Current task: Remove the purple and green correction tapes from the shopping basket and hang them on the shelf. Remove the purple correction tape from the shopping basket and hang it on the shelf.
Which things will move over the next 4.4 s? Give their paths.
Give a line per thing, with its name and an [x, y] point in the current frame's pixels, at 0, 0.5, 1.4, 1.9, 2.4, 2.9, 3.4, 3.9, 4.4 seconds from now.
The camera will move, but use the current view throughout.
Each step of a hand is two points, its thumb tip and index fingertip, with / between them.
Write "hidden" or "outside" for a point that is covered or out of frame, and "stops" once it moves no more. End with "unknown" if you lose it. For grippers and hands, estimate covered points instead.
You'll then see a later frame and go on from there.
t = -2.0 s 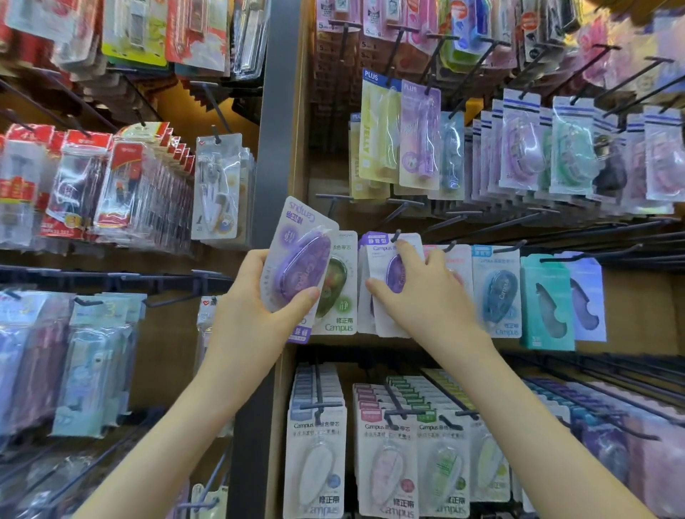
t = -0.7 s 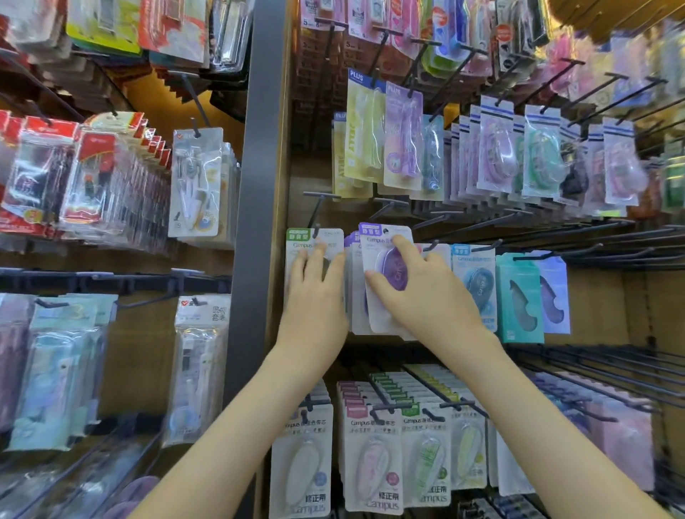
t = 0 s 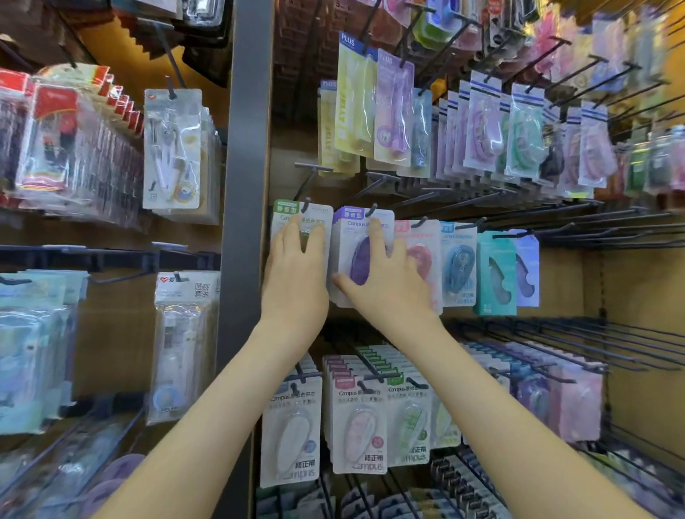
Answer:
left hand: [319, 268]/[316, 213] [513, 420]/[501, 368] outside outside outside unknown
right hand: [336, 266]/[377, 208] [546, 405]/[543, 347] outside unknown

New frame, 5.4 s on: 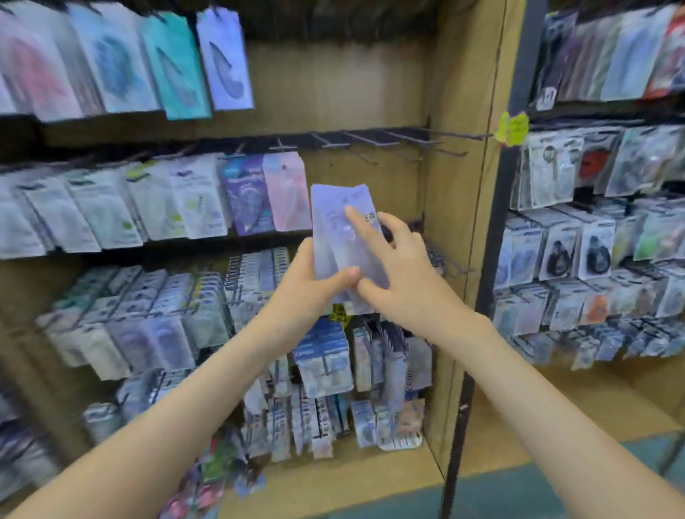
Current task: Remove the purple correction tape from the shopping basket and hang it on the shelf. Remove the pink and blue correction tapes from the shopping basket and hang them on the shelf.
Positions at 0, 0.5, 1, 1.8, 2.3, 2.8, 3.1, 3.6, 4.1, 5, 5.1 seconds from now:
lavender correction tape pack: [360, 248] [301, 89] [326, 38] [318, 55] [295, 43] [295, 43] [295, 43] [295, 43] hidden hidden hidden
lavender correction tape pack: [330, 238] [228, 103] [216, 66] [257, 66] [296, 67] [344, 46] [338, 56] [327, 65] stops
left hand: [355, 272]/[344, 241] [238, 122]/[231, 102] [224, 76]/[218, 58] [262, 73]/[253, 53] [302, 78]/[295, 58] [293, 70]/[278, 35] [249, 90]/[241, 49] [255, 86]/[244, 24] [471, 222]/[467, 196] outside outside
right hand: [354, 274]/[348, 205] [301, 116]/[302, 30] [325, 61]/outside [320, 76]/[322, 21] [307, 40]/[323, 14] [335, 49]/outside [326, 56]/[325, 4] [326, 60]/[328, 22] [482, 216]/[473, 194] outside outside

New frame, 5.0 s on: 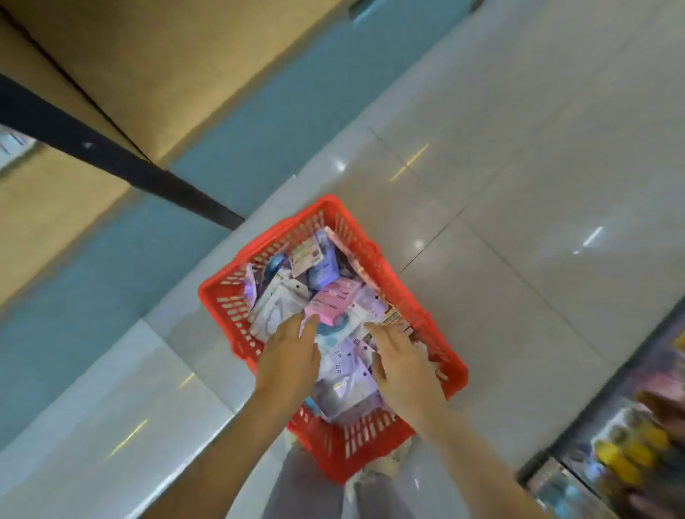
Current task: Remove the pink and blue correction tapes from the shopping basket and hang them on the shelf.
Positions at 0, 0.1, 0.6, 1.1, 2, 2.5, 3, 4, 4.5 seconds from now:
pink correction tape box: [333, 301] [333, 301] [320, 295] [254, 278] [275, 280] hidden hidden hidden hidden
blue correction tape box: [323, 262] [323, 262] [323, 262] [319, 263] [363, 268] hidden hidden hidden hidden
left hand: [307, 371]/[313, 329] [313, 356]/[323, 321] [306, 330]/[303, 312] [242, 307]/[248, 305] [292, 345]/[279, 309] unknown
right hand: [375, 355]/[365, 331] [361, 351]/[356, 321] [360, 301]/[361, 278] [312, 294]/[327, 253] [359, 350]/[393, 279] unknown

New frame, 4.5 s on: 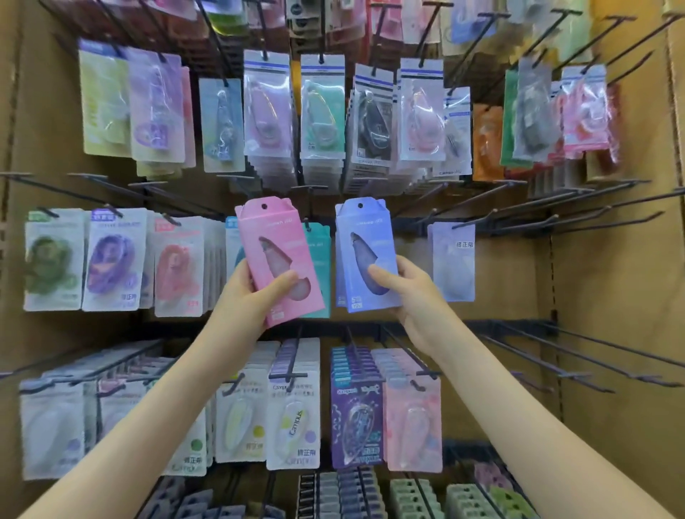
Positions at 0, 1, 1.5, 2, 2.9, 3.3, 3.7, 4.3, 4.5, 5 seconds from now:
pink correction tape box: [280, 260] [257, 266] [253, 277] [341, 265] [376, 274] [394, 266] [428, 259] [440, 274] [445, 265] [426, 265]
teal correction tape box: [318, 268] [318, 268] [318, 268] [318, 268] [309, 267] [309, 261] [334, 249] [334, 254] [336, 254] [339, 252]
left hand: [299, 275]/[293, 252] [272, 278]/[267, 253] [262, 297]/[260, 268] [301, 268]/[298, 265] [332, 293]/[296, 235] [337, 295]/[293, 227] [362, 288]/[319, 212] [363, 289]/[317, 219] [366, 290]/[322, 219] [372, 287]/[326, 219]
right hand: [365, 258]/[365, 256] [361, 260]/[370, 257] [354, 258]/[377, 243] [343, 248]/[343, 241] [378, 252]/[383, 245] [399, 249]/[400, 239] [438, 240]/[443, 228] [441, 251]/[444, 241] [449, 250]/[449, 233] [430, 243]/[435, 234]

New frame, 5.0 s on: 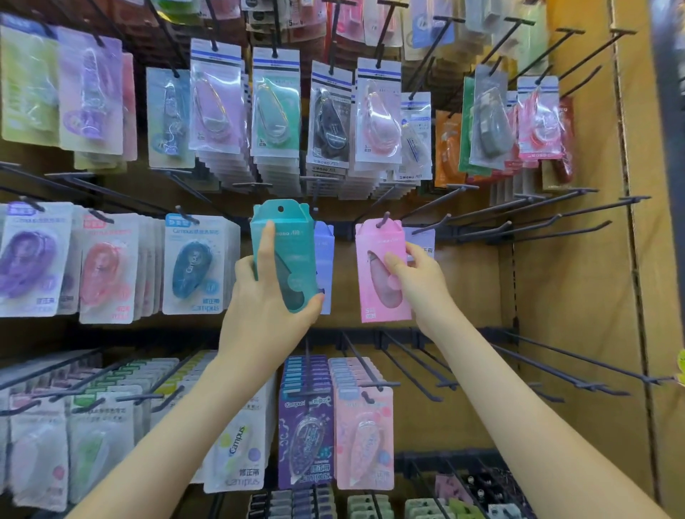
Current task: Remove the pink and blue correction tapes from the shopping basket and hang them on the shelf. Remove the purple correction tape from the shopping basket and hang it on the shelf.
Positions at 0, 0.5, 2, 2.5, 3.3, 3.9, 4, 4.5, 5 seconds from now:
pink correction tape box: [383, 271] [360, 270] [348, 272] hidden hidden hidden hidden hidden hidden
teal correction tape box: [285, 255] [298, 272] [377, 270] [364, 270] hidden hidden hidden hidden hidden
left hand: [320, 293]/[269, 219] [325, 312]/[283, 229] [335, 295]/[314, 231] [329, 297]/[311, 239] outside unknown
right hand: [386, 248]/[393, 239] [376, 238]/[377, 250] [383, 245]/[387, 222] [370, 264]/[388, 230] outside unknown

